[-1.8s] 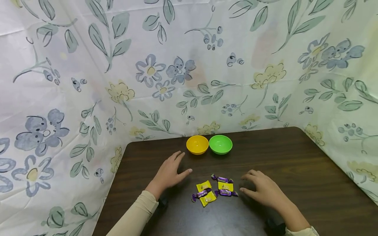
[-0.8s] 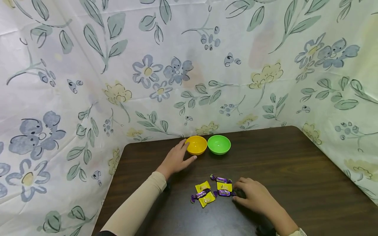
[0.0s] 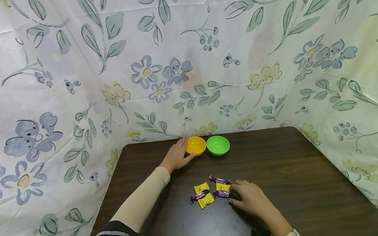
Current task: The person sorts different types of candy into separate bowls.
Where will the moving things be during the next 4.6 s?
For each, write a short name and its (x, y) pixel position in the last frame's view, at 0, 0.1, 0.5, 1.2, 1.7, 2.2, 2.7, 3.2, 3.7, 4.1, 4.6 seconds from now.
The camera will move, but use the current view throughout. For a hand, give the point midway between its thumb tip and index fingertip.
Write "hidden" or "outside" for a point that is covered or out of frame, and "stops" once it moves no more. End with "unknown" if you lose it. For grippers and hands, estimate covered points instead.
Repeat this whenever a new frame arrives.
purple wrapped candy: (223, 194) (223, 194) (223, 194) (223, 194) (223, 193) (222, 194) (221, 194) (221, 196) (221, 190) (223, 177) (223, 164)
right hand: (230, 199) (230, 200) (228, 199) (227, 200) (226, 200) (225, 199) (225, 199) (225, 200) (224, 193) (228, 181) (227, 169)

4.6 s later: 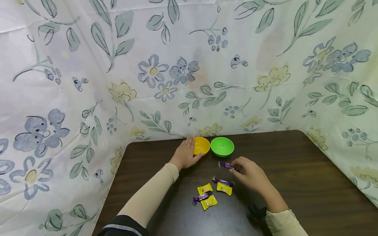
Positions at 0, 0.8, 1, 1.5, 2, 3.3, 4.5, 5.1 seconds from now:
purple wrapped candy: (228, 166) (219, 153) (217, 150) (209, 146) (205, 145) (200, 151) stops
right hand: (231, 171) (223, 158) (220, 155) (211, 149) (207, 148) (219, 164) (227, 183) (227, 185)

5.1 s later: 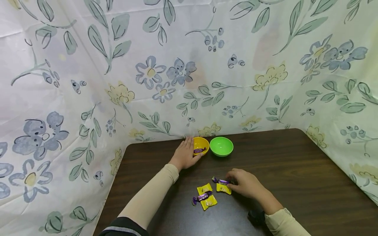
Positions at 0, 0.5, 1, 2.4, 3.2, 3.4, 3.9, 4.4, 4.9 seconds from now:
purple wrapped candy: (223, 182) (222, 182) (221, 181) (218, 171) (214, 153) (214, 151) (208, 148) (200, 150) (200, 150)
right hand: (227, 185) (226, 184) (224, 185) (219, 175) (215, 157) (213, 154) (209, 150) (204, 149) (205, 155)

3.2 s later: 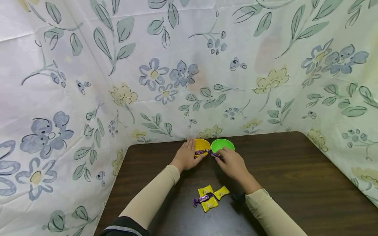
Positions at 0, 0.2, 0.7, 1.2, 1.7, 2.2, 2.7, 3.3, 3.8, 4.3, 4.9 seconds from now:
purple wrapped candy: (216, 155) (215, 153) (209, 149) (202, 151) stops
right hand: (216, 159) (214, 156) (210, 152) (205, 150) (207, 156) (209, 170) (209, 183) (207, 195) (208, 199) stops

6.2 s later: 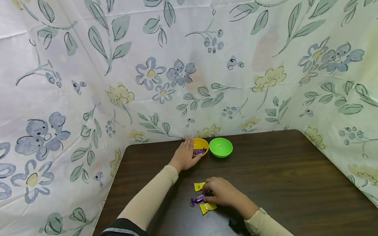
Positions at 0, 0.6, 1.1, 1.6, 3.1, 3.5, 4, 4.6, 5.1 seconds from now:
purple wrapped candy: (200, 198) (202, 195) (203, 191) (207, 185) (212, 159) (212, 153) (209, 149) (205, 149) (200, 151)
right hand: (204, 200) (206, 198) (207, 195) (211, 188) (217, 163) (216, 156) (212, 152) (209, 151) (203, 150)

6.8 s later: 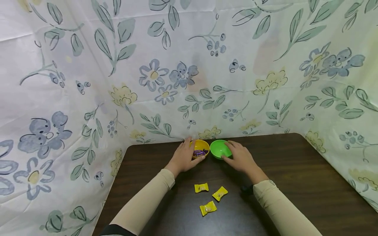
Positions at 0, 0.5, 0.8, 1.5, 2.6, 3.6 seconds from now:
left hand: (200, 148) (202, 158) (208, 168) (220, 192) (218, 198) (218, 194)

